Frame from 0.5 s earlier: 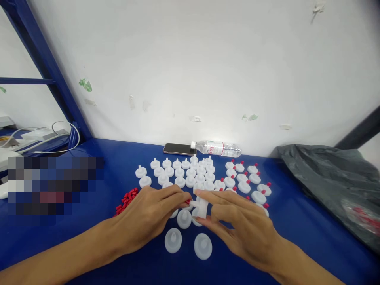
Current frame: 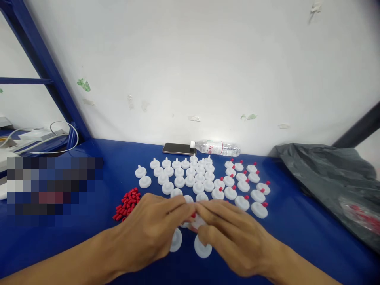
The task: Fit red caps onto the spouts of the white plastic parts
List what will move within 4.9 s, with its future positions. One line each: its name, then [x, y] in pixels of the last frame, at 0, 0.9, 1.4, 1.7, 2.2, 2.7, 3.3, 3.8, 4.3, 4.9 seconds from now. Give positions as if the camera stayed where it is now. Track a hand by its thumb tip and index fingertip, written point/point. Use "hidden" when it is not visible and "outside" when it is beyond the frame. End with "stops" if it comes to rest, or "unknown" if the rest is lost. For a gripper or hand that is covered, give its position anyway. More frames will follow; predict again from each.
white plastic spouted lid: [198, 219] [199, 211] [209, 197] [215, 194] [215, 225] [216, 222] [217, 218] stops
white plastic spouted lid: [202, 246] [202, 246] [202, 246] [202, 246] [202, 246] [199, 246] [208, 202] [202, 213] [200, 207] [199, 218]
small red cap: [193, 215] [197, 207] [200, 202] [214, 192] [219, 218] [219, 216] [220, 212] stops
small red cap: hidden hidden hidden hidden hidden hidden [188, 199] [187, 201] [185, 203] [185, 212]
left hand: [172, 212]/[191, 218] [177, 207]/[180, 222] [179, 196]/[181, 203] [166, 186]/[160, 193] [140, 222]/[141, 221] [170, 186]/[164, 187] [184, 199]/[193, 198] [189, 209]/[197, 209] [188, 205]/[192, 199] [178, 212]/[186, 219]
right hand: [210, 226]/[200, 236] [202, 216]/[194, 200] [210, 202]/[204, 200] [214, 194]/[215, 194] [220, 220]/[221, 227] [205, 257]/[201, 247] [204, 212]/[202, 199] [196, 225]/[198, 205] [200, 214]/[196, 198] [200, 222]/[194, 207]

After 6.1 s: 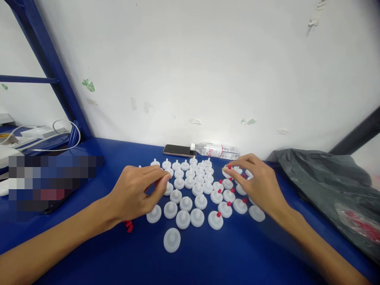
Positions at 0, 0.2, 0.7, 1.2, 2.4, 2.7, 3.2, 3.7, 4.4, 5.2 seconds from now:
white plastic spouted lid: [228, 172] [223, 171] [219, 177] stops
white plastic spouted lid: [154, 214] [154, 214] [154, 214] [158, 205] [191, 199] [191, 200] [191, 203] [198, 203] [196, 211] [231, 169]
small red cap: [230, 168] [228, 169] hidden hidden [221, 173] stops
small red cap: hidden hidden hidden hidden [145, 198] [156, 196] [180, 192] [182, 198] [184, 207] [234, 164]
left hand: [165, 176]/[166, 185] [165, 178]/[165, 188] [177, 195]/[156, 208] [167, 175]/[150, 197] [142, 196]/[146, 196] [152, 193]/[153, 195] [180, 195]/[183, 194] [183, 201]/[192, 200] [173, 202]/[182, 211] [176, 193]/[173, 203]
right hand: [227, 168]/[228, 168] [226, 170]/[223, 169] [224, 174]/[218, 172] [223, 181]/[218, 177] [196, 215]/[186, 207] [195, 216]/[186, 210] [194, 220]/[185, 217] [200, 208]/[191, 206] [205, 214]/[196, 220] [233, 165]/[234, 164]

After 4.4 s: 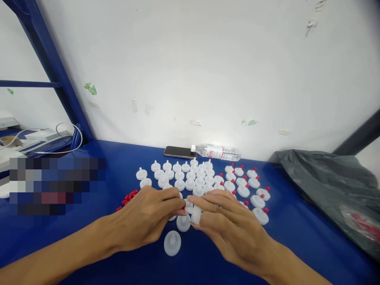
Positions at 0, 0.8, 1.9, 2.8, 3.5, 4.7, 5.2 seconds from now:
white plastic spouted lid: [195, 214] [231, 170] [229, 175] stops
white plastic spouted lid: [197, 221] [197, 221] [197, 221] [197, 221] [194, 219] [201, 210] [195, 215]
small red cap: [183, 209] [235, 166] [233, 170] hidden [233, 172] stops
small red cap: hidden hidden hidden hidden [171, 190] [187, 209] [187, 227]
left hand: [173, 205]/[182, 214] [176, 196]/[173, 206] [174, 194]/[176, 199] [120, 244]/[135, 232] [176, 195]/[169, 195] [187, 212]/[192, 210] [196, 244]/[195, 189]
right hand: [205, 216]/[196, 222] [234, 167]/[234, 166] [229, 170]/[223, 168] [203, 218]/[200, 216] [201, 218]/[197, 221] [199, 221]/[194, 208] [205, 220]/[194, 221]

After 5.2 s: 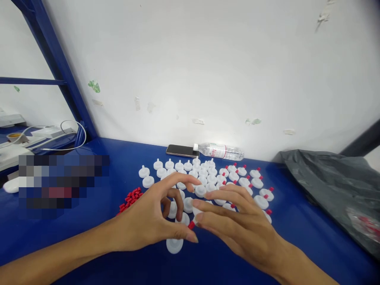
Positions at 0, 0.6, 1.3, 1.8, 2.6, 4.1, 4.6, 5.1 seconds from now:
white plastic spouted lid: [199, 214] [194, 235] [206, 213] [278, 176] [270, 189] stops
white plastic spouted lid: [210, 188] [210, 188] [210, 188] [210, 188] [210, 188] [209, 190] [206, 206] [207, 205]
small red cap: [191, 226] [187, 249] [212, 226] [282, 169] [275, 184] stops
left hand: [199, 243]/[198, 187] outside/[199, 242] [198, 251]/[204, 200] [176, 179]/[188, 172] [143, 191]/[144, 199] [181, 196]/[189, 192] [183, 202]/[195, 202] [186, 204]/[193, 199]
right hand: [209, 219]/[198, 220] [202, 247]/[193, 250] [210, 215]/[204, 218] [276, 170]/[281, 173] [218, 196]/[212, 189] [217, 198]/[212, 200] [208, 215]/[206, 210] [208, 215]/[206, 209]

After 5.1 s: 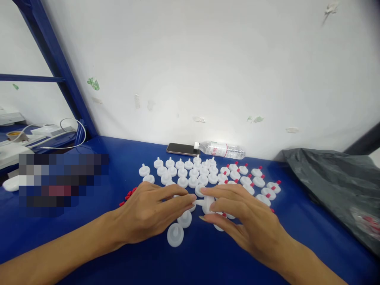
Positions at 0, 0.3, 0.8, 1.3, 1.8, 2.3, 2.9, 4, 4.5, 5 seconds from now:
white plastic spouted lid: [208, 204] [207, 205] [208, 209] [206, 213] [205, 217] [201, 214] [270, 159] hidden [267, 180] [267, 180]
small red cap: hidden hidden [192, 208] [190, 211] hidden hidden [263, 154] hidden [269, 174] [269, 174]
left hand: [186, 203]/[194, 198] [185, 205]/[194, 203] [190, 209]/[191, 207] [188, 213]/[183, 222] [181, 213]/[179, 230] [176, 214]/[180, 227] [172, 182]/[172, 195] [161, 186]/[157, 196] [143, 205]/[142, 206] [144, 202]/[142, 205]
right hand: [209, 215]/[207, 208] [208, 217]/[205, 203] [206, 218]/[203, 202] [206, 227]/[203, 212] [202, 231]/[213, 234] [198, 228]/[196, 219] [262, 156]/[263, 156] [254, 158]/[254, 159] [210, 210]/[203, 208] [217, 202]/[201, 203]

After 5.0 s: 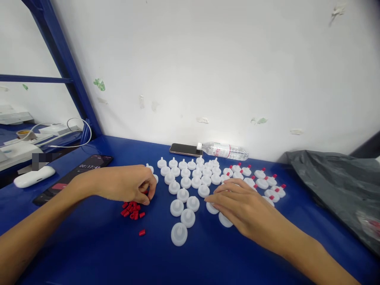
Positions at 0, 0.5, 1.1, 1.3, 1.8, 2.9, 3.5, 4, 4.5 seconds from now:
white plastic spouted lid: [212, 206] [214, 203] [212, 213] [211, 215] [211, 205] [250, 172] [265, 162] [260, 161] [255, 167]
small red cap: hidden [179, 179] [195, 205] [197, 210] [196, 202] [242, 170] [267, 156] [264, 158] [262, 159]
small red cap: [142, 233] [142, 233] [142, 233] [142, 233] [142, 233] [142, 233] [155, 215] [162, 205] [188, 198]
left hand: [148, 201]/[146, 203] [181, 184]/[180, 184] [195, 206]/[201, 209] [196, 212]/[203, 214] [195, 205]/[198, 203] [166, 183]/[172, 187] unknown
right hand: [220, 202]/[204, 203] [211, 211]/[201, 196] [204, 226]/[205, 203] [202, 229]/[203, 206] [208, 215]/[205, 198] [243, 172]/[240, 170] [262, 156]/[264, 157] [262, 159]/[259, 159] [252, 163]/[254, 162]

